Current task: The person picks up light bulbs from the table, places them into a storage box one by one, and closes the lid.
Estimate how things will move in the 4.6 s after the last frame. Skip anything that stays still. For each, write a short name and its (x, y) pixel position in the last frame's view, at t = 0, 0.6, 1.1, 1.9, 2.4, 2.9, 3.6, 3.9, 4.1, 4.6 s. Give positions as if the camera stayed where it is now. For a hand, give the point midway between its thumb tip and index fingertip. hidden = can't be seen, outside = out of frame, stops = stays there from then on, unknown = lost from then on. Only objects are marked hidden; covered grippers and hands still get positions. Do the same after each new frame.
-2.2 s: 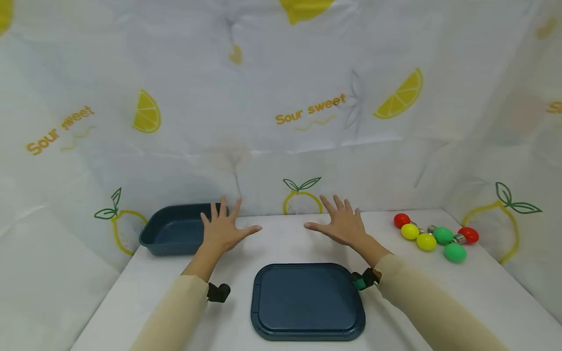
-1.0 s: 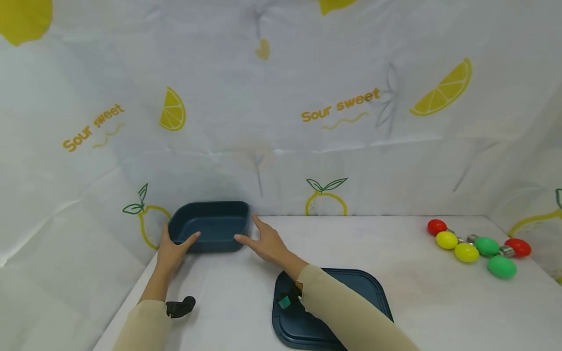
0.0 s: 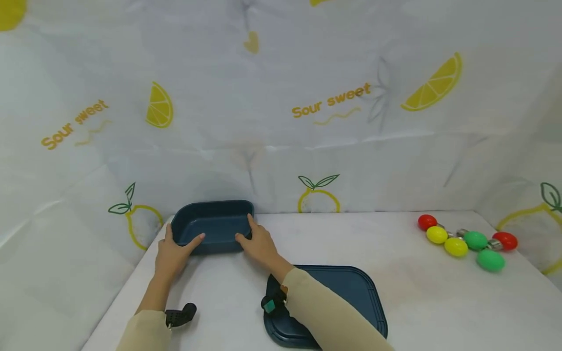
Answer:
dark blue storage box: (212, 226) (229, 226) (240, 226) (262, 224) (276, 223) (291, 223) (319, 222) stops
left hand: (189, 231) (204, 230) (217, 228) (241, 226) (256, 225) (272, 225) (302, 224) (304, 224) (299, 224) (300, 224)
right hand: (249, 224) (266, 224) (280, 222) (305, 221) (320, 221) (336, 221) (367, 220) (373, 220) (373, 222) (377, 218)

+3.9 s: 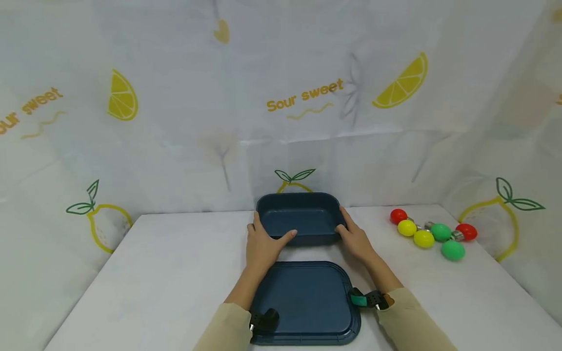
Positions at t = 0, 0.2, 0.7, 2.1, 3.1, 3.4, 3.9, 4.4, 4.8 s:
red light bulb: (399, 216) (399, 216) (399, 216) (399, 216) (386, 202) (380, 197) (362, 197) (345, 206) (333, 216)
right hand: (348, 216) (347, 217) (352, 213) (399, 206) (392, 202) (387, 198) (368, 198) (348, 206) (336, 217)

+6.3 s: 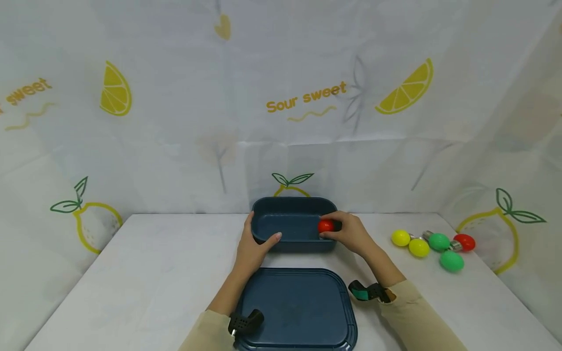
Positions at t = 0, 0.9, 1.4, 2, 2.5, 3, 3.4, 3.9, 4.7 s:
yellow light bulb: (401, 238) (401, 238) (401, 238) (401, 238) (391, 237) (378, 234) (368, 233) (360, 226) (349, 212)
right hand: (328, 228) (344, 218) (379, 219) (396, 235) (393, 239) (379, 237) (370, 235) (364, 225) (351, 210)

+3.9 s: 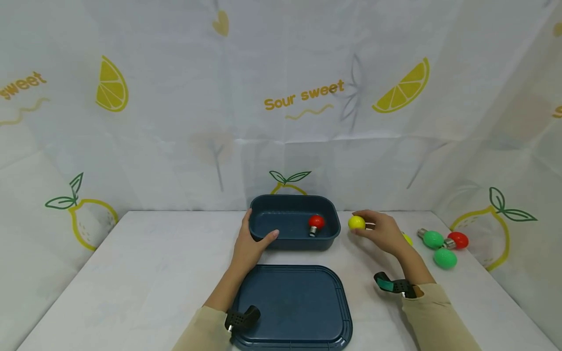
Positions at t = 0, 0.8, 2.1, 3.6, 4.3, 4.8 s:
yellow light bulb: (357, 223) (346, 210) (329, 224) (321, 219) stops
right hand: (361, 223) (347, 208) (332, 224) (355, 210) (397, 220) (401, 235)

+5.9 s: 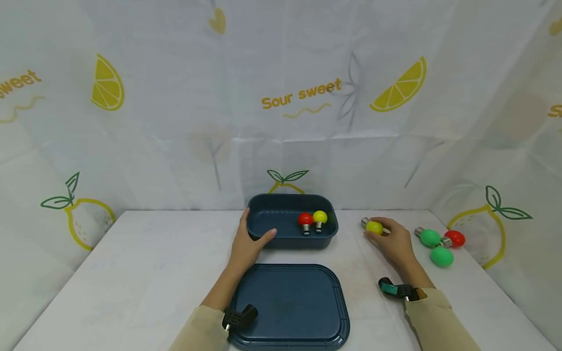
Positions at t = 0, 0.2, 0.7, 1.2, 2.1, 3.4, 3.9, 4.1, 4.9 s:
yellow light bulb: (374, 227) (374, 227) (373, 225) (369, 221) (328, 192) (318, 215) (315, 219) (315, 220) (319, 232)
right hand: (378, 227) (379, 226) (380, 224) (377, 218) (334, 189) (320, 216) (317, 221) (317, 221) (319, 214)

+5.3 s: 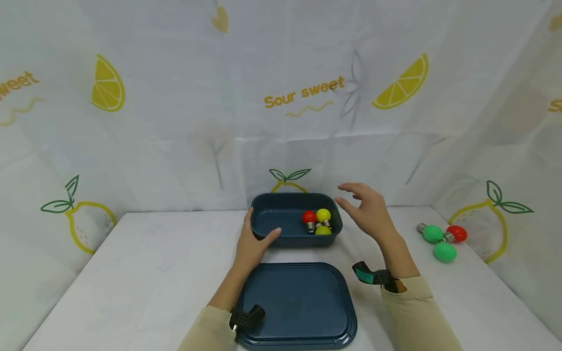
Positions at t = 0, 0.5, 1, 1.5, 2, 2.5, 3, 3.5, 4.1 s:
green light bulb: (444, 252) (444, 252) (444, 252) (444, 252) (445, 248) (444, 247) (447, 248) (436, 234) (396, 205)
right hand: (345, 195) (402, 201) (434, 215) (442, 231) (444, 242) (445, 246) (450, 245) (439, 231) (398, 202)

